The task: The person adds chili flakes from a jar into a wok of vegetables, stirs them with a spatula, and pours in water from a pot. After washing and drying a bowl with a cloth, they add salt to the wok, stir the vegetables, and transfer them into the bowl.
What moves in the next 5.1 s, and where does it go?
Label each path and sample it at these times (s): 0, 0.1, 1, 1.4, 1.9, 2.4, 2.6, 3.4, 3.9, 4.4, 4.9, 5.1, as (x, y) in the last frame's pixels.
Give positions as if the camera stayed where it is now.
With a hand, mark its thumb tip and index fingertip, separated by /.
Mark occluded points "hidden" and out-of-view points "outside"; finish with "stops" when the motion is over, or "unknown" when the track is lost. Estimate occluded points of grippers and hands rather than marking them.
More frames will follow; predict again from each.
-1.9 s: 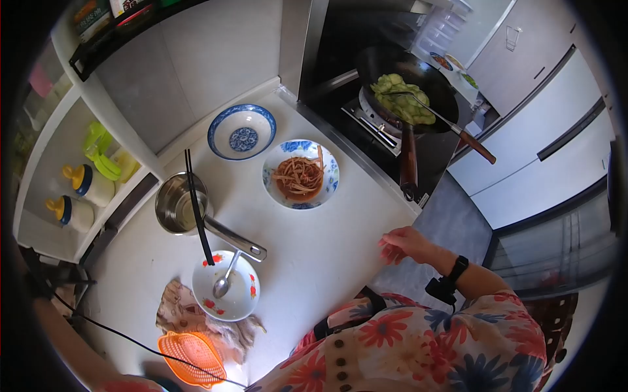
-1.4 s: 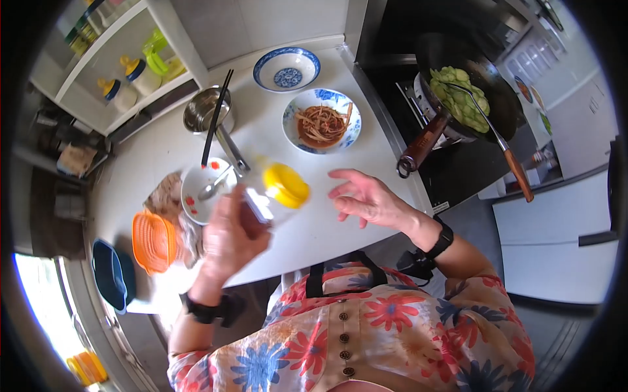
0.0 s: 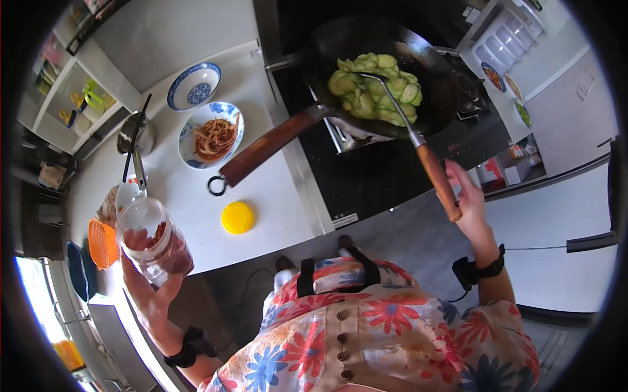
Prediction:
clear jar of chili flakes: (155, 242) (180, 221) (396, 42) (388, 40) (378, 39) (369, 31) (317, 41) (153, 291) (150, 298) (85, 234) (24, 155) hidden
yellow jar lid: (237, 218) (237, 218) (237, 218) (237, 218) (237, 218) (237, 218) (237, 218) (237, 219) (150, 263) (90, 198) hidden hidden
metal spatula with wooden handle: (410, 129) (410, 129) (473, 99) (472, 98) (473, 98) (467, 99) (441, 113) (427, 117) stops
left hand: (179, 281)/(136, 228) (211, 267)/(150, 204) (370, 63)/(389, 17) unknown
right hand: (439, 200)/(442, 170) (447, 190)/(445, 158) (514, 120)/(511, 114) (512, 120)/(509, 114) (512, 121)/(509, 115) (500, 133)/(503, 126) (474, 159)/(477, 152) (227, 239)/(212, 219) (134, 291)/(117, 272) (69, 224)/(68, 210) (95, 199)/(98, 176) (136, 213)/(140, 194)

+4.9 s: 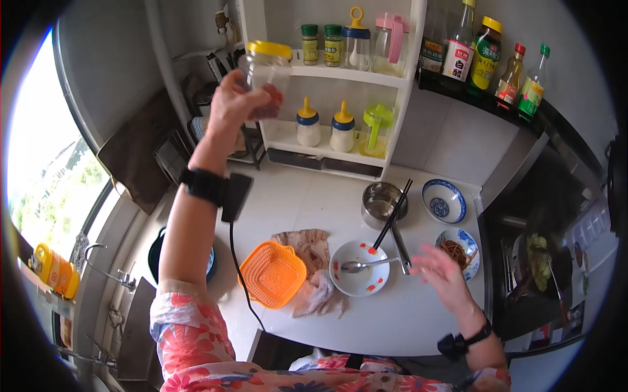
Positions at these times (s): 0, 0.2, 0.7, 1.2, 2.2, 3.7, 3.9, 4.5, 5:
clear jar of chili flakes: (265, 83) (260, 46) (278, 42) hidden hidden hidden hidden hidden hidden
yellow jar lid: (269, 49) (258, 18) (276, 21) hidden hidden hidden hidden hidden hidden
metal spatula with wooden handle: (556, 289) (556, 289) (556, 289) (556, 289) (578, 272) (576, 266) (576, 256) (561, 281) (570, 283)
left hand: (268, 96)/(249, 78) (268, 56)/(241, 48) (293, 51)/(263, 46) (304, 112)/(299, 92) (519, 304)/(515, 287) stops
right hand: (424, 270)/(424, 247) (444, 300)/(443, 285) (449, 314)/(447, 305) (494, 353)/(493, 351) (584, 287)/(586, 280) (595, 267)/(592, 265) (590, 265)/(589, 262) (582, 290)/(578, 289) (588, 287)/(584, 288)

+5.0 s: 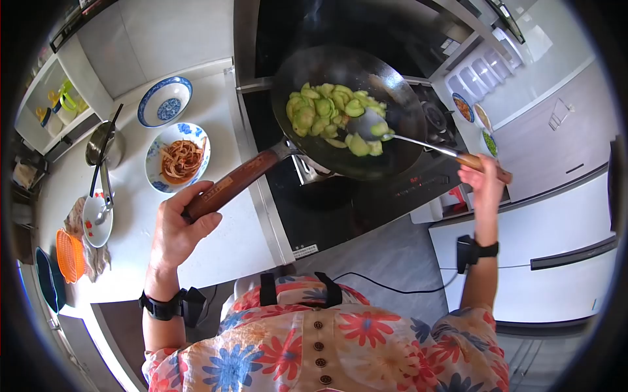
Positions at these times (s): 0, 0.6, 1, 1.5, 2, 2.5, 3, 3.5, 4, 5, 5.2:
metal spatula with wooden handle: (430, 146) (442, 143) (425, 153) (457, 121) (408, 115) (405, 143) (428, 140) (451, 118) (414, 132) (412, 128) (462, 111)
right hand: (479, 153)/(471, 153) (500, 155)/(490, 153) (475, 162)/(467, 161) (503, 115)/(497, 114) (463, 124)/(458, 121) (462, 157)/(453, 156) (487, 146)/(478, 145) (504, 126)/(498, 124) (487, 139)/(479, 135) (471, 134)/(464, 136) (513, 107)/(507, 106)

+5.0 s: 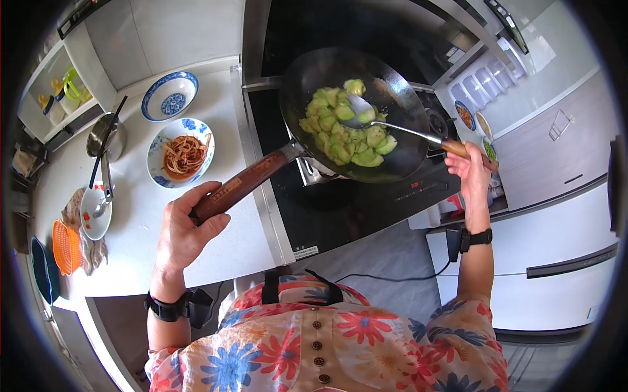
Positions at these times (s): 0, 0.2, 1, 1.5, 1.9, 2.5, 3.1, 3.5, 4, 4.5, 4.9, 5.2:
metal spatula with wooden handle: (417, 134) (467, 119) (424, 123) (409, 146) (447, 132) (428, 112) (405, 145) (425, 154) (442, 123) (413, 151) (420, 148) (470, 120)
right hand: (475, 142)/(468, 143) (516, 117)/(510, 116) (480, 131)/(473, 128) (466, 161)/(456, 159) (498, 135)/(493, 134) (473, 122)/(469, 119) (463, 163)/(454, 161) (478, 160)/(471, 160) (486, 132)/(482, 130) (467, 162)/(458, 162) (475, 161)/(469, 161) (517, 115)/(510, 117)

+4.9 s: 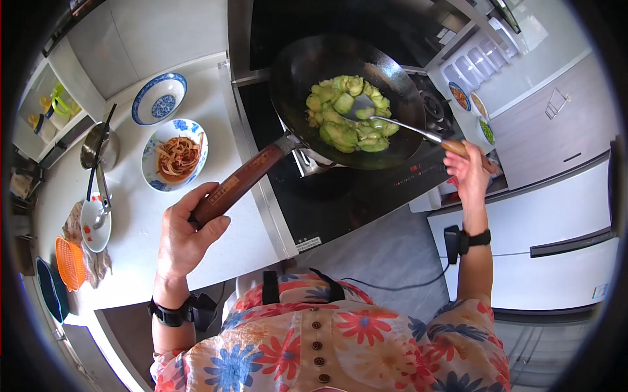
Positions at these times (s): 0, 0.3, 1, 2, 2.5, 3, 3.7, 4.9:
metal spatula with wooden handle: (417, 131) (466, 101) (417, 103) (422, 133) (415, 130) (426, 127) (457, 128) (415, 139)
pair of black chopsticks: (100, 152) (100, 152) (100, 152) (100, 152) (100, 152) (98, 147) (158, 98) (164, 94)
left hand: (230, 220)/(215, 187) (229, 221)/(215, 188) (228, 219)/(214, 186) (226, 220)/(215, 191) (122, 201)/(119, 189) (91, 189)/(88, 177) (134, 128)/(135, 122) (102, 180)/(102, 175)
right hand: (474, 142)/(467, 142) (514, 94)/(507, 96) (473, 102)/(465, 100) (478, 137)/(470, 137) (476, 140)/(469, 138) (482, 139)/(478, 135) (513, 134)/(506, 136) (473, 159)/(467, 156)

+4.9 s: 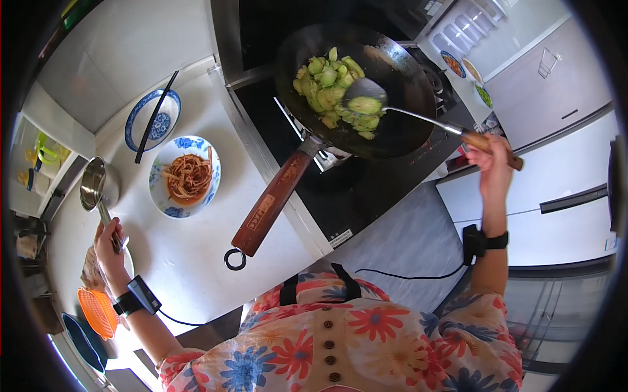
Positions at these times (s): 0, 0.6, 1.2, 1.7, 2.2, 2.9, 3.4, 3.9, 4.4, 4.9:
metal spatula with wooden handle: (434, 122) (425, 120) (467, 105) (459, 111) (457, 111) (448, 96) (462, 80) (442, 79) (449, 96) (452, 116)
small steel saucepan: (99, 184) (88, 175) (186, 135) (389, 73) (390, 62) (125, 257) (107, 204) (106, 186) (119, 187) (119, 187)
left hand: (112, 221)/(110, 216) (102, 237)/(103, 221) (271, 315)/(232, 260) (406, 156)/(397, 147) (403, 139)/(395, 134) (180, 343)/(163, 317) (124, 245)/(128, 244) (120, 218)/(124, 219) (154, 249)/(136, 235) (270, 246)/(243, 217)
right hand: (492, 137)/(485, 133) (484, 130)/(475, 128) (500, 110)/(495, 107) (493, 110)/(486, 107) (491, 108)/(484, 106) (497, 105)/(487, 98) (514, 78)/(507, 76) (498, 78)/(488, 78) (510, 106)/(500, 103) (499, 119)/(492, 119)

